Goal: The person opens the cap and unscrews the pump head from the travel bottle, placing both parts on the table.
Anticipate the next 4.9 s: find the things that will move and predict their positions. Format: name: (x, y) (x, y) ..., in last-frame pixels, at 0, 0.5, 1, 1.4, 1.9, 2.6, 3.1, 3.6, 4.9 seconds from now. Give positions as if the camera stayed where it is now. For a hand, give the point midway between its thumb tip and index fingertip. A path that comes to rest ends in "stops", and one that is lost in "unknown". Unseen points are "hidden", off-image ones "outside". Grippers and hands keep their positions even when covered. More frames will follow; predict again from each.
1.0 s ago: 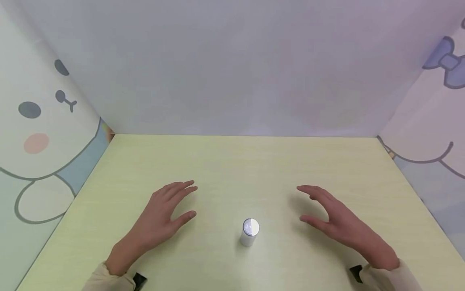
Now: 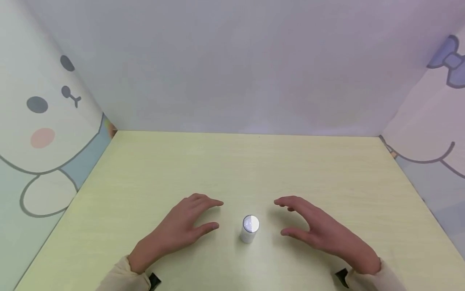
clear travel bottle body: (247, 236) (247, 236) (247, 236) (247, 236) (247, 236) (247, 222) (246, 205) (241, 201) (236, 199)
clear plastic cap: (251, 225) (251, 225) (251, 225) (251, 225) (251, 224) (254, 212) (261, 195) (265, 192) (260, 202)
white pump head: (250, 226) (250, 226) (250, 226) (250, 226) (250, 225) (253, 213) (259, 196) (260, 193) (257, 201)
left hand: (219, 219) (231, 225) (240, 228) (246, 234) (246, 235) (245, 223) (247, 206) (247, 202) (237, 199)
right hand: (281, 222) (269, 225) (260, 226) (253, 229) (250, 234) (252, 222) (258, 203) (262, 196) (251, 206)

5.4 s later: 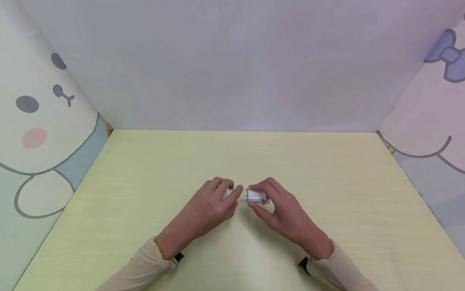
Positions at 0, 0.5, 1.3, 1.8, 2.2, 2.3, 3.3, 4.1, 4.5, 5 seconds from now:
clear plastic cap: (259, 196) (264, 193) (268, 188) (264, 189) (276, 182) (277, 182) (280, 182) stops
white pump head: (256, 196) (258, 193) (260, 190) (259, 191) (253, 187) (253, 188) (247, 188) (248, 188) (251, 190) (251, 192)
right hand: (251, 201) (256, 197) (262, 191) (262, 191) (274, 182) (275, 181) (280, 187) (276, 183) (255, 199) (249, 198)

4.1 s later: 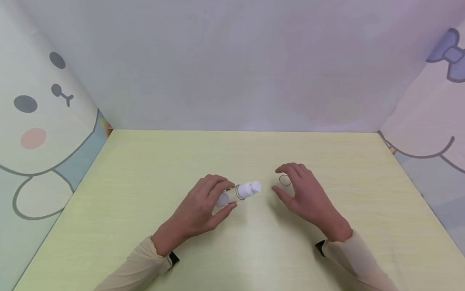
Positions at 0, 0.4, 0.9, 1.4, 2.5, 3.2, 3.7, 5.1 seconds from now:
clear travel bottle body: (228, 196) (231, 199) (232, 202) (234, 205) (237, 208) (237, 208) (235, 208) (233, 207)
white pump head: (248, 189) (252, 192) (252, 194) (247, 198) (248, 199) stops
left hand: (234, 198) (237, 201) (239, 203) (242, 207) stops
right hand: (277, 183) (256, 201) (250, 199) (246, 205) (244, 207) stops

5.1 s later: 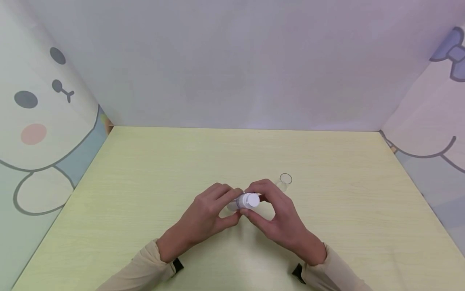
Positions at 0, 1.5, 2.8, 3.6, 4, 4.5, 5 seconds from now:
white pump head: (250, 200) (251, 195) (252, 194) (248, 191) stops
right hand: (243, 206) (245, 202) (251, 200) (248, 195) stops

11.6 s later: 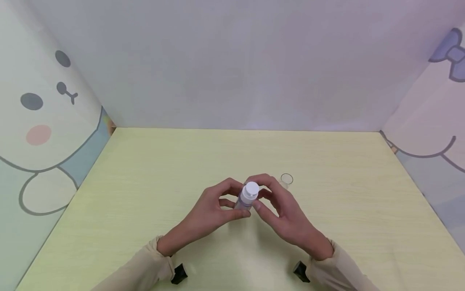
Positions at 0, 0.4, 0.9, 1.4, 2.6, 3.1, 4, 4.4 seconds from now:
white pump head: (250, 192) (251, 190) (251, 192) (249, 191) (251, 191) (253, 191) (253, 185) (255, 182)
right hand: (250, 196) (251, 195) (251, 197) (250, 194) (252, 192) (250, 196) (257, 190) (258, 186)

